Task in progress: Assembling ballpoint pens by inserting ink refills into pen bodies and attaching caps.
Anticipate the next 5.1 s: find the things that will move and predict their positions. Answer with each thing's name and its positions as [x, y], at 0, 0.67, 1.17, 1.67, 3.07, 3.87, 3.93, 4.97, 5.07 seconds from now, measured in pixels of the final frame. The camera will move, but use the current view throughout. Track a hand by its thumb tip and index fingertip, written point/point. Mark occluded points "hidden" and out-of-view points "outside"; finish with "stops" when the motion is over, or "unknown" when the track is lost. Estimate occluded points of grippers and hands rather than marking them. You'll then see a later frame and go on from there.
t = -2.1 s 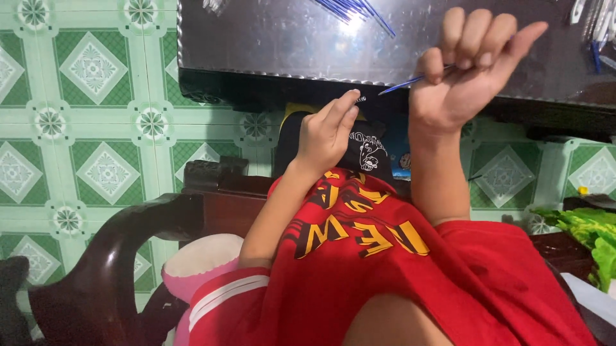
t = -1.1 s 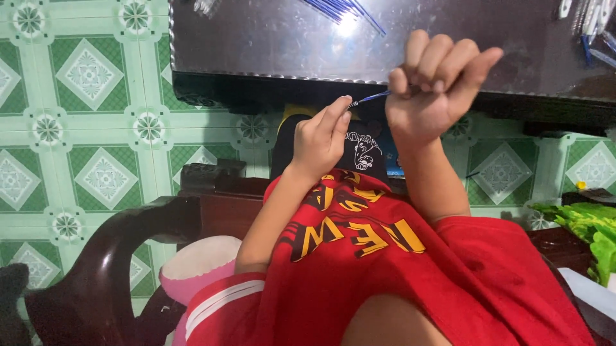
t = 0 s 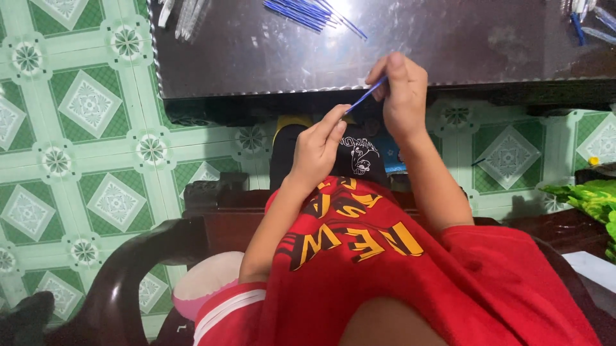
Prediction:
clear pen body with white clip: [345, 113] hidden hidden hidden hidden [310, 146] [311, 149] [363, 166] [366, 175]
blue ink refill: [368, 93] [346, 88] [351, 83] [326, 75] [327, 106] [299, 179] [299, 178] [334, 185] [335, 195]
blue pen cap: hidden hidden hidden hidden [347, 69] [320, 110] [324, 111] [419, 119] [425, 132]
left hand: [341, 125]/[348, 106] [341, 109]/[345, 113] [342, 101]/[348, 106] [318, 98]/[325, 107] [317, 120]/[324, 129] [266, 93]/[332, 95] [267, 89]/[335, 95] [312, 204]/[322, 196] [312, 213]/[319, 203]
right hand: [393, 55]/[368, 84] [343, 54]/[340, 83] [351, 67]/[343, 82] unknown

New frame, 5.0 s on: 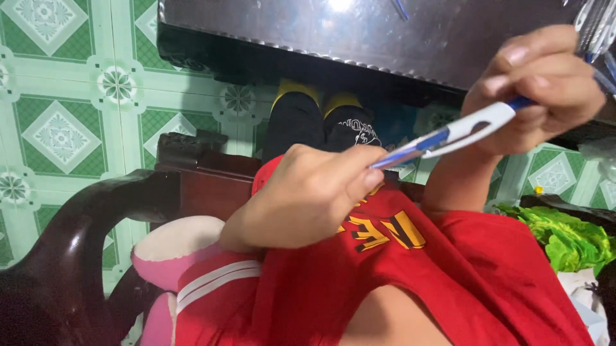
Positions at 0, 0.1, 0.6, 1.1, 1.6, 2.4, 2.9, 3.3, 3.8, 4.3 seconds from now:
clear pen body with white clip: [443, 140] [444, 151] [441, 169] [441, 182] [449, 203] [456, 219] [464, 209] [469, 213] [469, 209] [489, 196]
blue ink refill: [399, 156] [397, 167] [396, 182] [394, 190] [398, 210] [405, 220] [412, 213] [417, 217] [416, 214] [435, 202]
blue pen cap: [522, 102] [522, 118] [517, 142] [511, 165] [532, 193] [544, 219] [555, 201] [554, 204] [556, 200] [593, 180]
left hand: [373, 172]/[381, 166] [371, 182]/[378, 173] [363, 196]/[371, 195] [368, 202]/[380, 201] [374, 216]/[379, 218] [371, 225]/[376, 230] [381, 220]/[380, 229] [386, 232]/[390, 214] [385, 226]/[388, 218] [398, 209]/[406, 203]
right hand: [530, 110]/[525, 86] [544, 121]/[521, 106] [532, 144]/[516, 118] [513, 149]/[527, 154] [530, 174]/[503, 157] [550, 213]/[555, 208] [542, 190]/[560, 191] [551, 202]/[563, 195] [558, 209]/[564, 192] [447, 216]/[448, 188]

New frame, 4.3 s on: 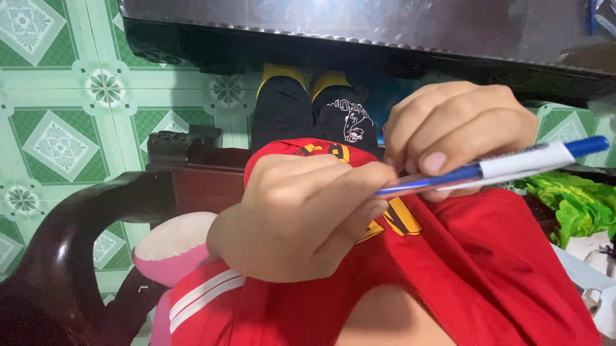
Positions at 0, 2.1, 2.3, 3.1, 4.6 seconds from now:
left hand: [372, 196]/[383, 188] outside outside outside outside

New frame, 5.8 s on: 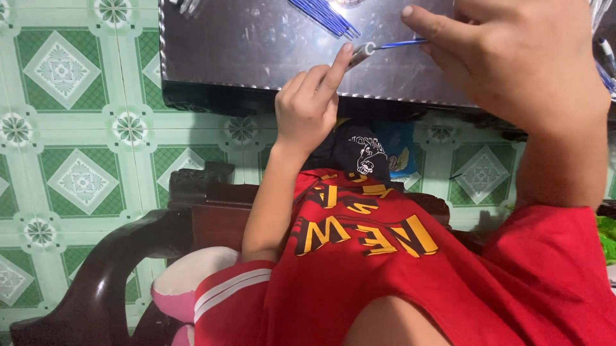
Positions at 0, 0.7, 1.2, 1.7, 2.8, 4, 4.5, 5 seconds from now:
clear pen body with white clip: [360, 55] [380, 67] [418, 64] [350, 71] [402, 78] [406, 76] [412, 116] [415, 138]
blue ink refill: [402, 43] [444, 36] [385, 81] [341, 75] [427, 56] [429, 59] [442, 107] [400, 152]
blue pen cap: hidden hidden hidden hidden hidden [446, 67] [460, 98] [447, 128]
left hand: [321, 81]/[347, 52] [344, 88]/[350, 74] [354, 88]/[367, 73] [310, 88]/[316, 90] [399, 87]/[414, 55] [397, 87]/[415, 61] [400, 126]/[429, 101] [403, 152]/[427, 114]
right hand: [426, 23]/[418, 15] [497, 20]/outside [474, 28]/[469, 25] [370, 69]/[370, 50] [420, 61]/[409, 33] [465, 54]/[439, 62] [481, 88]/[459, 93] [449, 114]/[450, 105]

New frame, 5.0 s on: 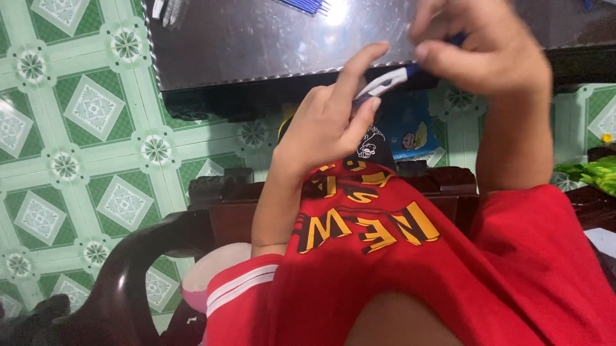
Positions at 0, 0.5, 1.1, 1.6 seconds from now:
clear pen body with white clip: [382, 85] [386, 105] [380, 115] [385, 120]
blue ink refill: [362, 99] [358, 112] [353, 129] [355, 139]
blue pen cap: [416, 67] [414, 79] [412, 94] [428, 94]
left hand: [373, 103]/[383, 54] [379, 123]/[379, 95] [353, 143]/[370, 93] [346, 144]/[377, 114]
right hand: [414, 52]/[414, 42] [413, 86]/[380, 57] [416, 93]/[427, 89] [435, 93]/[443, 93]

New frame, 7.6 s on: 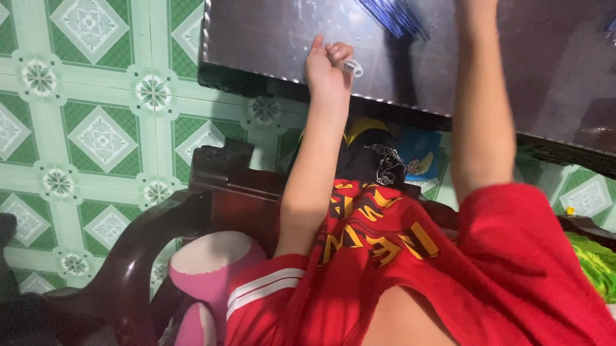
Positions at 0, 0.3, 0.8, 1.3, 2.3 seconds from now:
clear pen body with white clip: [352, 66] [369, 62] [379, 63] [376, 63] [358, 73]
blue ink refill: hidden [451, 55] [435, 113] [484, 91] [398, 89]
left hand: [327, 51]/[320, 35] [342, 52]/[336, 34] [351, 55]/[347, 39] [345, 52]/[352, 47] [312, 59]/[309, 44]
right hand: outside/[426, 4] [411, 50]/[417, 46] [408, 76]/[408, 79] [430, 80]/[424, 74] [415, 101]/[430, 104]

